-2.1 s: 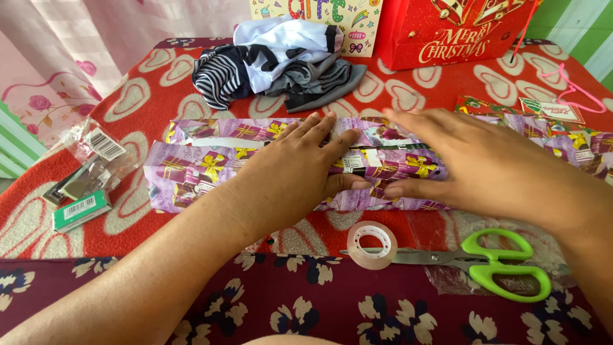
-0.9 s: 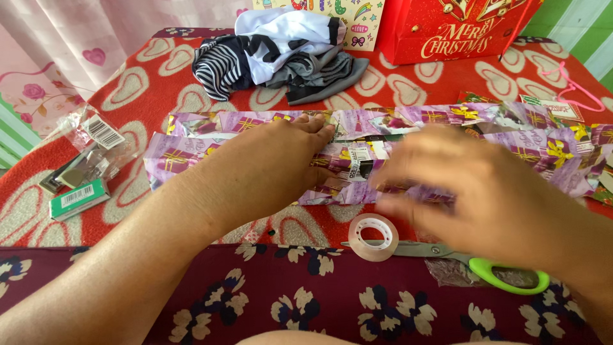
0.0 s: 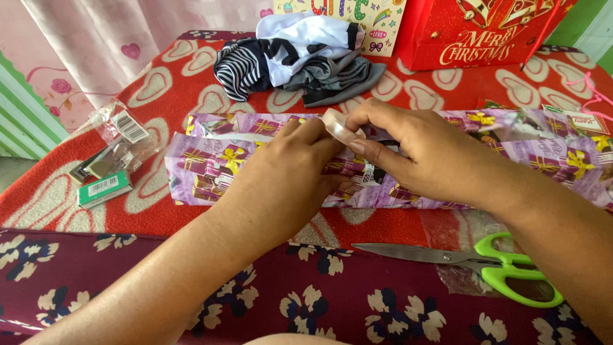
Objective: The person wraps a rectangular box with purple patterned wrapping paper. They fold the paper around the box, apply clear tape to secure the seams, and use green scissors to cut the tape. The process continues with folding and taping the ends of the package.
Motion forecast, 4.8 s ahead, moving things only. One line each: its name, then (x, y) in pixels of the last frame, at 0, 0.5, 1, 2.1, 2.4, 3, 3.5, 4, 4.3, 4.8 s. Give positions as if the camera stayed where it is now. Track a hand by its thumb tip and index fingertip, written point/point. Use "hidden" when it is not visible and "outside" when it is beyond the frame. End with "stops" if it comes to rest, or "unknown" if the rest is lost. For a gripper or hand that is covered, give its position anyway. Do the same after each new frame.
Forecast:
roll of clear tape: (340, 128) (337, 135) (338, 136) (352, 141) stops
left hand: (349, 189)/(341, 144) (348, 165)/(323, 107) (336, 143)/(318, 131) (354, 128)/(358, 112) (352, 129)/(359, 120) (347, 135)/(349, 125) (352, 135)/(352, 124) (352, 136)/(353, 125) (353, 135)/(349, 127) (349, 136)/(353, 120)
right hand: (353, 150)/(346, 134) (357, 150)/(348, 133) (355, 150)/(346, 130) (369, 132)/(356, 123) stops

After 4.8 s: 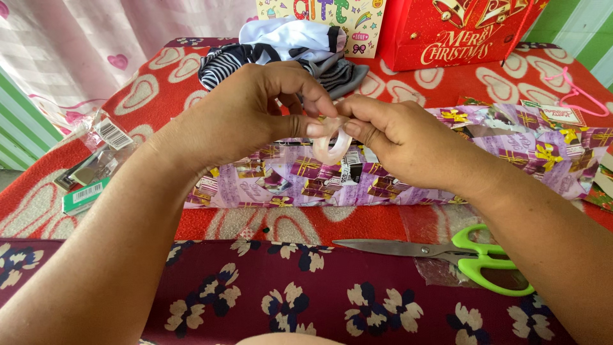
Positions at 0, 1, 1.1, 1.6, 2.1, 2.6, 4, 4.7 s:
roll of clear tape: (331, 140) (337, 135) (337, 134) (325, 115) (329, 112) (313, 108) (313, 123) (313, 127)
box in purple patterned wrapping paper: (376, 165) (376, 165) (376, 165) (376, 165) (376, 165) (372, 162) (406, 156) (406, 156)
left hand: (325, 131)/(329, 115) (317, 105)/(318, 102) (311, 103)/(308, 106) (297, 85)/(314, 99) (310, 174)/(292, 101) (309, 183)/(300, 131) (301, 105)/(295, 114) (291, 98)/(279, 98)
right hand: (344, 128)/(334, 116) (346, 124)/(334, 114) (345, 122)/(333, 112) (342, 130)/(324, 125) (338, 130)/(328, 126) (320, 128)/(324, 130) (320, 142)/(317, 129) (316, 154)/(315, 127)

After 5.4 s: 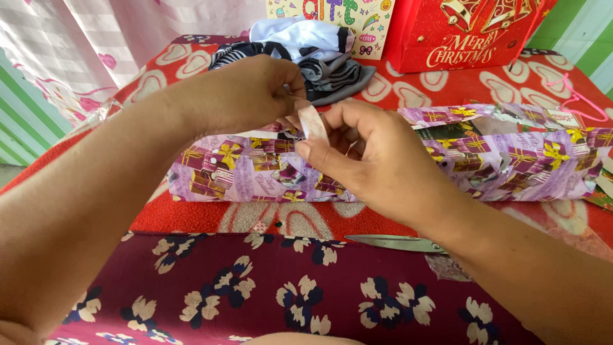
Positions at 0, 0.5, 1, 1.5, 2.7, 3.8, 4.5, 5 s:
roll of clear tape: (313, 127) (307, 132) (300, 130) (302, 130) (305, 135) (302, 133) (311, 140) (307, 140)
green-handled scissors: (426, 245) (426, 245) (426, 245) (426, 245) (426, 245) (426, 245) (426, 245) (455, 253)
box in purple patterned wrapping paper: (421, 153) (421, 153) (421, 153) (421, 153) (420, 158) (423, 154) (389, 159) (387, 160)
left hand: (296, 107)/(299, 107) (298, 120)/(301, 113) (294, 124)/(301, 112) (288, 118)/(308, 105) (295, 136)/(292, 136) (292, 136)/(294, 128) (297, 146)/(293, 131) (294, 145)/(291, 132)
right hand: (300, 150)/(312, 147) (303, 146)/(309, 156) (299, 149)/(299, 149) (300, 147)/(301, 147) (302, 143)/(307, 152) (299, 144)/(302, 151) (425, 244)/(423, 234) (484, 275)/(482, 243)

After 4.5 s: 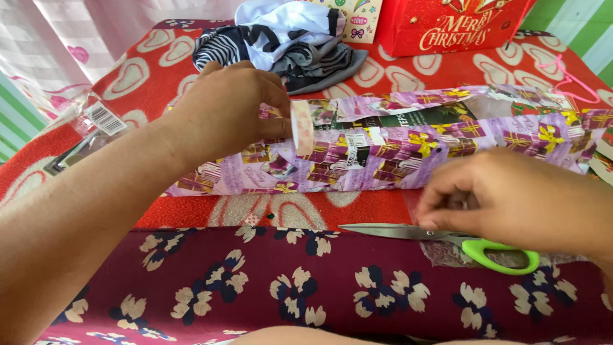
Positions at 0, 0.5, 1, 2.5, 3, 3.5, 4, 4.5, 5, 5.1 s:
roll of clear tape: (302, 127) (297, 128) (297, 127) (298, 114) (290, 129) (292, 131) (292, 131) (276, 100) (336, 138) (339, 143)
green-handled scissors: (447, 235) (446, 236) (492, 165) (404, 122) (405, 124) (391, 130) (390, 131) (417, 183) (404, 236) (393, 242)
left hand: (287, 134)/(283, 119) (284, 134)/(281, 120) (282, 130)/(281, 114) (311, 119)/(283, 130) (294, 137)/(290, 149) (296, 142)/(288, 150) (296, 144)/(289, 151) (273, 106)/(274, 120) (328, 145)/(333, 155) (320, 150)/(330, 167)
right hand: (419, 229)/(417, 219) (477, 258)/(475, 226) (540, 182)/(518, 150) (442, 154)/(445, 109) (449, 148)/(437, 102) (434, 149)/(426, 112) (435, 147)/(424, 115) (462, 199)/(443, 171) (445, 245)/(414, 213) (454, 245)/(420, 214)

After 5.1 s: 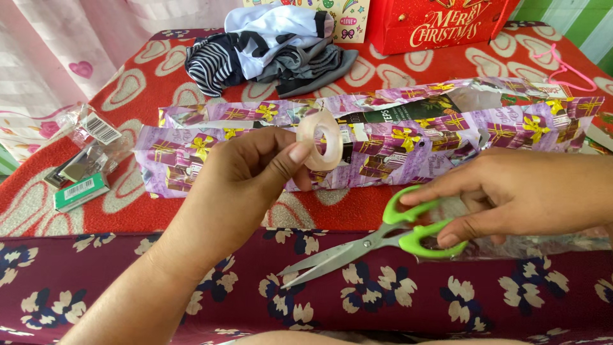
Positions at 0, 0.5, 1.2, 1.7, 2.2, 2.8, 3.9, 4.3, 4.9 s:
roll of clear tape: (320, 141) (362, 136) (391, 131) (420, 97) (406, 112) (408, 110) (372, 121) (374, 119) (369, 153)
left hand: (300, 148)/(313, 165) (316, 157)/(313, 152) (320, 148)/(297, 107) (373, 179)/(355, 79) (364, 173)/(358, 88) (353, 158)/(351, 122) (361, 122)/(344, 110) (359, 119)/(345, 104) (348, 166)/(346, 146)
right hand: (444, 237)/(412, 208) (394, 129)/(378, 138) (418, 120)/(411, 123) (440, 79)/(435, 84) (426, 92)/(425, 102) (425, 90)/(426, 103) (386, 120)/(382, 105) (390, 136)/(387, 118) (410, 152)/(375, 158)

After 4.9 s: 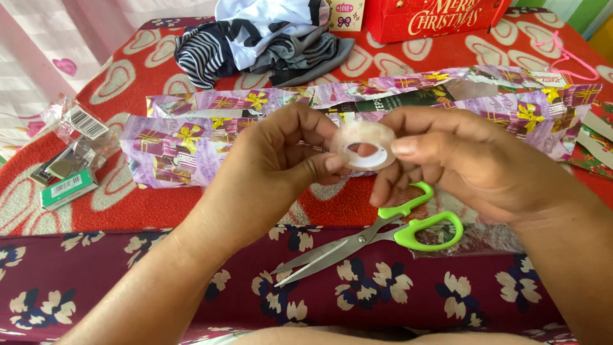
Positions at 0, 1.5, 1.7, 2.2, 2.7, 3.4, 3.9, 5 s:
roll of clear tape: (364, 146) (360, 170) (368, 181) (369, 196) (365, 199) (365, 198) (351, 184) (355, 127)
left hand: (342, 159)/(341, 139) (349, 182)/(345, 165) (339, 175)/(349, 139) (351, 207)/(363, 176) (343, 205)/(344, 178) (335, 184)/(342, 172) (328, 141)/(323, 139) (336, 83)/(320, 81)
right hand: (406, 144)/(369, 151) (390, 176)/(365, 167) (395, 181)/(365, 166) (396, 194)/(366, 177) (387, 196)/(361, 183) (385, 188)/(360, 178) (367, 177)/(357, 169) (359, 149)/(349, 153)

